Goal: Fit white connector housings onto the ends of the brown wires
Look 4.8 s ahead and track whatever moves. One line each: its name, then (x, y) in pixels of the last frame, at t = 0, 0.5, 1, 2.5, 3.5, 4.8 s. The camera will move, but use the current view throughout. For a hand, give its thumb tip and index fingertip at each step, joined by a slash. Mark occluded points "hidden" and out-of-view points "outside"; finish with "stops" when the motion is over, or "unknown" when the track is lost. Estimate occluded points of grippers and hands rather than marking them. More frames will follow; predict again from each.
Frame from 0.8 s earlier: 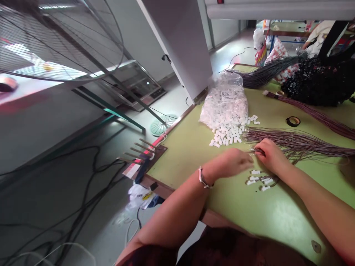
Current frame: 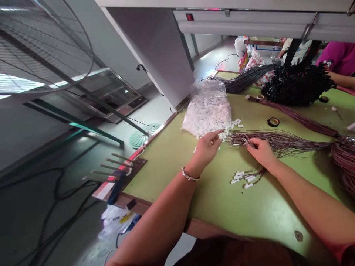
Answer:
bunch of brown wires: (251, 144) (251, 149) (250, 146) (252, 152) (248, 155) (253, 151)
white connector housing: (221, 136) (232, 152) (237, 153) (241, 152) (241, 154) (240, 150)
left hand: (221, 140)/(225, 135) (235, 148)/(231, 150) (238, 151)/(238, 150) (241, 153)/(241, 150) (245, 155)/(241, 156) (242, 153)/(239, 152)
right hand: (246, 146)/(247, 149) (249, 150)/(247, 151) (244, 148)/(250, 153) (250, 154)/(248, 155) (245, 156)/(246, 157) (248, 155)/(248, 155)

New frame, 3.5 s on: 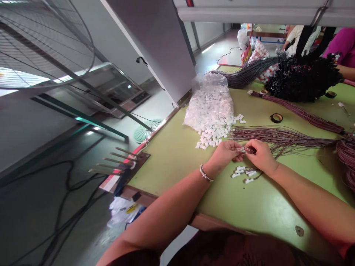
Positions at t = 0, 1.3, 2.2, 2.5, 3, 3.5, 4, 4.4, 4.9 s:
bunch of brown wires: (250, 151) (255, 147) (253, 148) (254, 146) (254, 147) (254, 148) (256, 142) (255, 142) (253, 143)
white connector housing: (242, 149) (241, 146) (245, 147) (240, 144) (245, 146) (244, 147) (240, 148) (239, 164) (239, 164)
left hand: (247, 151)/(243, 152) (244, 149)/(240, 148) (244, 149)/(242, 148) (243, 148)/(241, 145) (246, 146)/(243, 143) (248, 150)/(243, 150) (243, 152)/(242, 153) (236, 150)/(233, 152) (218, 140)/(222, 142)
right hand: (247, 152)/(248, 153) (250, 151)/(250, 151) (249, 151)/(251, 151) (250, 150)/(251, 150) (250, 150)/(252, 150) (250, 150)/(251, 151) (250, 143)/(252, 147) stops

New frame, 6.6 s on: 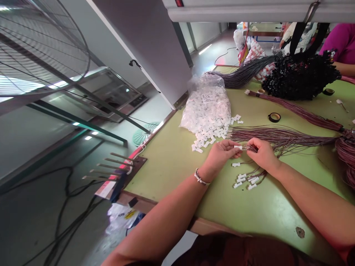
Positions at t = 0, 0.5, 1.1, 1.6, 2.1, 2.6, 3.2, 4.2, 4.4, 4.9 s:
white connector housing: (238, 147) (241, 147) (240, 147) (239, 148) (241, 147) (241, 149) (242, 150) (242, 151) (240, 152) (239, 162)
left hand: (243, 149)/(240, 147) (245, 149)/(241, 148) (243, 148)/(239, 149) (243, 149)/(240, 146) (246, 149)/(242, 147) (244, 150)/(242, 148) (244, 152)/(244, 150) (242, 152)/(243, 150) (241, 155)/(243, 153) (219, 144)/(224, 143)

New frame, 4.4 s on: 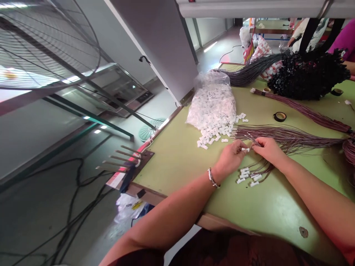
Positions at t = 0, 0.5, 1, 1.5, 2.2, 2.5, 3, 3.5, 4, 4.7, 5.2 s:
bunch of brown wires: (257, 143) (256, 143) (257, 144) (256, 144) (255, 147) (253, 148) (255, 146) (255, 145) (253, 149) (255, 147) (255, 143)
white connector housing: (246, 150) (241, 168) stops
white connector housing: hidden (226, 141) (237, 145) (239, 145) (242, 148) (242, 149) (242, 147) (246, 147) (243, 146) (245, 148) (243, 166)
left hand: (246, 153)/(247, 151) (224, 142)/(229, 140) (237, 145)/(236, 142) (243, 147)/(242, 142) (248, 150)/(243, 147) (246, 152)/(243, 148) (246, 150)/(243, 148) (243, 151)/(246, 150) (247, 148)/(242, 147) (249, 150)/(245, 149) (240, 162)/(242, 161)
right hand: (252, 146)/(255, 150) (250, 145)/(250, 147) (252, 147)/(253, 149) (251, 147)/(252, 148) (251, 150)/(252, 151) (251, 151)/(250, 151) (252, 149)/(252, 150) (251, 148)/(251, 150) (252, 149)/(250, 150) (251, 149)/(252, 152) (249, 145)/(248, 148)

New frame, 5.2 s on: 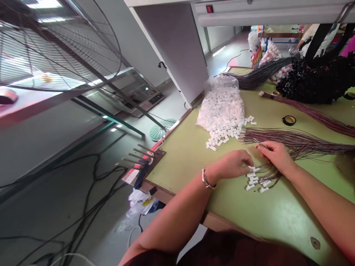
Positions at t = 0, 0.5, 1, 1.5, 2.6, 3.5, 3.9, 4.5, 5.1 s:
white connector housing: (252, 168) (249, 160) (249, 160) (249, 160) (249, 160) (249, 160) hidden hidden hidden
white connector housing: hidden (227, 139) (248, 147) (248, 148) (250, 149) (253, 151) stops
left hand: (249, 164)/(250, 163) (228, 141)/(231, 142) (248, 149)/(245, 146) (247, 149)/(248, 147) (251, 151)/(251, 146) (255, 153)/(252, 152) stops
right hand: (258, 148)/(257, 150) (261, 150)/(262, 152) (263, 151)/(264, 152) (261, 152)/(262, 155) (259, 151)/(256, 151) (258, 152)/(258, 154) stops

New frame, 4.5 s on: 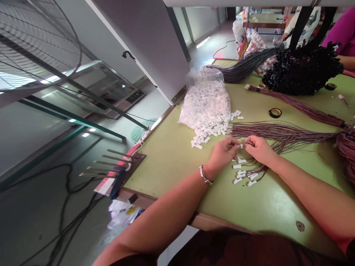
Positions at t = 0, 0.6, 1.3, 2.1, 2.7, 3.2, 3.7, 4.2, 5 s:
white connector housing: (241, 146) (242, 145) (235, 160) (234, 162) stops
white connector housing: hidden hidden hidden (233, 143) (234, 141) (236, 143) (238, 145) (242, 148) (240, 147)
left hand: (240, 147)/(238, 147) (242, 146)/(239, 147) (236, 157)/(237, 161) (235, 144)/(234, 141) (237, 144)/(235, 140) (238, 147)/(240, 140) (241, 148)/(239, 143) (242, 149)/(241, 148) (243, 147)/(239, 147)
right hand: (245, 146)/(246, 148) (245, 145)/(247, 147) (245, 138)/(245, 142) (247, 141)/(244, 142) (247, 144)/(249, 146) (245, 145)/(247, 147) (245, 147)/(246, 149) stops

